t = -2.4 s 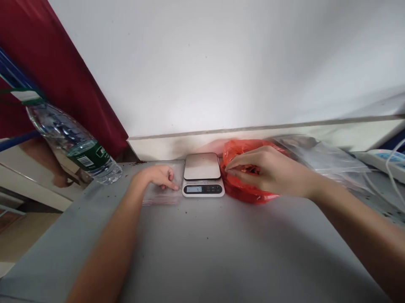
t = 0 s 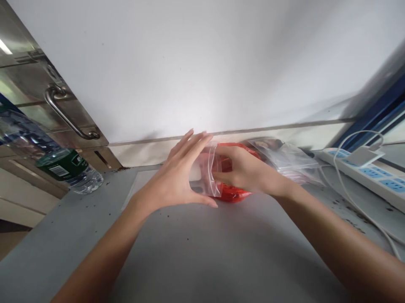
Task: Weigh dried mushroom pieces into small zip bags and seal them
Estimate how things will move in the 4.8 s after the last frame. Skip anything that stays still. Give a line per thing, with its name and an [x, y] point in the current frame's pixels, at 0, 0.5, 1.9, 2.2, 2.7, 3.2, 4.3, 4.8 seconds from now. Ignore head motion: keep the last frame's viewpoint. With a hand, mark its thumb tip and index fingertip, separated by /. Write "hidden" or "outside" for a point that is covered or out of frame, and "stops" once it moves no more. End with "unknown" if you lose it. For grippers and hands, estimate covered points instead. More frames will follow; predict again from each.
small clear zip bag: [204, 171] [197, 163] [201, 171] [199, 168] [187, 163] [184, 160] [212, 153] [217, 168]
left hand: [222, 202]/[217, 141] [212, 177]/[203, 146] [210, 182]/[209, 161] [210, 179]/[207, 157] [197, 170]/[194, 148] [195, 167]/[190, 147] [224, 162]/[224, 140] [229, 178]/[223, 165]
right hand: [212, 175]/[196, 166] [210, 165]/[203, 166] [228, 178]/[226, 181] [219, 194]/[212, 183] [225, 179]/[213, 178] [218, 180]/[204, 172] [234, 170]/[232, 172] [228, 167]/[227, 172]

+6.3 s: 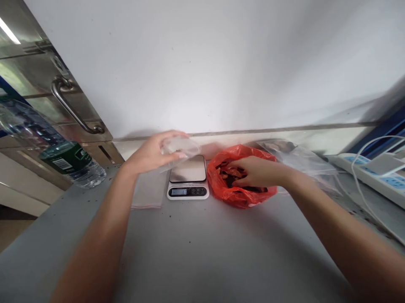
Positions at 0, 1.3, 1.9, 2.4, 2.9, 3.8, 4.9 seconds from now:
small clear zip bag: [180, 148] [187, 176] [195, 160] [204, 160] [204, 164] [203, 164] [204, 167]
pinch of dried mushroom pieces: hidden [230, 176] [226, 162] hidden hidden hidden hidden
left hand: [190, 154]/[191, 140] [180, 192]/[200, 160] [203, 177]/[209, 141] [211, 174]/[214, 138] [211, 178]/[218, 145] [206, 177]/[213, 147] [211, 180]/[216, 149]
right hand: [235, 182]/[226, 178] [234, 181]/[222, 179] [232, 166]/[228, 164] [231, 171]/[226, 174] [233, 177]/[225, 174] [247, 176]/[243, 180] [233, 167]/[228, 168]

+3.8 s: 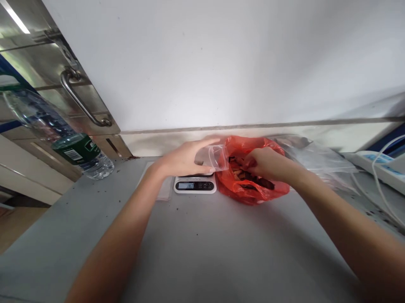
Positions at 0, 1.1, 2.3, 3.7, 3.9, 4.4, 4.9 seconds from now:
small clear zip bag: [211, 157] [212, 161] [206, 163] [198, 172] [195, 168] [190, 167] [196, 166]
pinch of dried mushroom pieces: [240, 162] [235, 159] [216, 165] [200, 181] [200, 180] [202, 176] hidden
left hand: [215, 171]/[222, 140] [219, 174]/[225, 143] [208, 175]/[216, 154] [200, 163]/[199, 166] [192, 154]/[193, 157] [187, 159]/[196, 157] [188, 165]/[200, 157]
right hand: [255, 171]/[252, 175] [243, 160]/[237, 163] [222, 160]/[231, 163] unknown

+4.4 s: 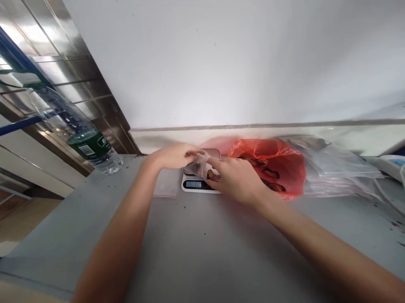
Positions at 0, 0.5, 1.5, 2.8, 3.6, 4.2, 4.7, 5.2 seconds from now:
small clear zip bag: [199, 166] [206, 165] [203, 164] [207, 166] stops
dried mushroom piece: hidden hidden hidden hidden hidden hidden [249, 165] [225, 176]
left hand: [197, 158]/[206, 155] [199, 163]/[210, 155] [192, 159]/[202, 151] [188, 156]/[196, 149] [194, 169]/[199, 162] stops

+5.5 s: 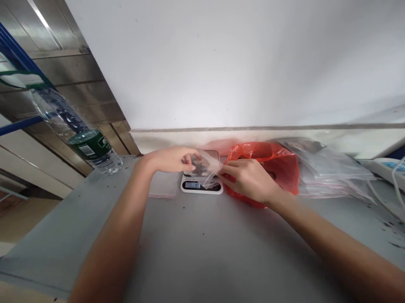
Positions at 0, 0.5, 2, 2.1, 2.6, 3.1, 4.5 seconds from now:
small clear zip bag: [204, 168] [205, 169] [206, 169] [205, 168] [208, 165] [211, 171] [224, 166]
left hand: [193, 170]/[202, 162] [194, 168]/[199, 162] [202, 161]/[200, 164] [202, 162]/[199, 165] [201, 163]/[202, 158] [207, 144]/[204, 141] [225, 145]/[224, 152]
right hand: [221, 173]/[222, 180] [226, 171]/[243, 180] [226, 178]/[224, 182] [228, 178]/[221, 179] [233, 170]/[217, 163] [233, 160]/[232, 166] [240, 155]/[241, 151]

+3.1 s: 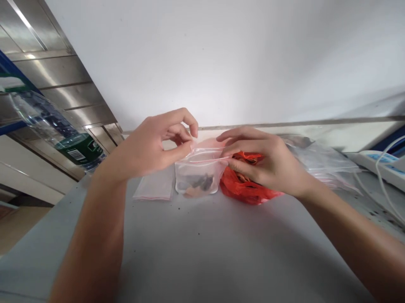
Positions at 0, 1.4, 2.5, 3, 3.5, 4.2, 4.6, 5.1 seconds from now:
small clear zip bag: [201, 171] [214, 165] [220, 154] [224, 153] [294, 167] [310, 145] stops
left hand: [195, 144]/[193, 141] [214, 144]/[213, 151] [200, 129]/[195, 136] [206, 128]/[207, 136] [252, 148]/[259, 135] [254, 190]/[260, 182] [207, 166]/[206, 172] [167, 182]/[157, 188]
right hand: [222, 159]/[222, 164] [228, 153]/[230, 149] [241, 143]/[252, 149] [251, 146]/[259, 147] [307, 156]/[296, 164] [304, 158]/[298, 139] [249, 166]/[237, 163] [233, 159]/[225, 163]

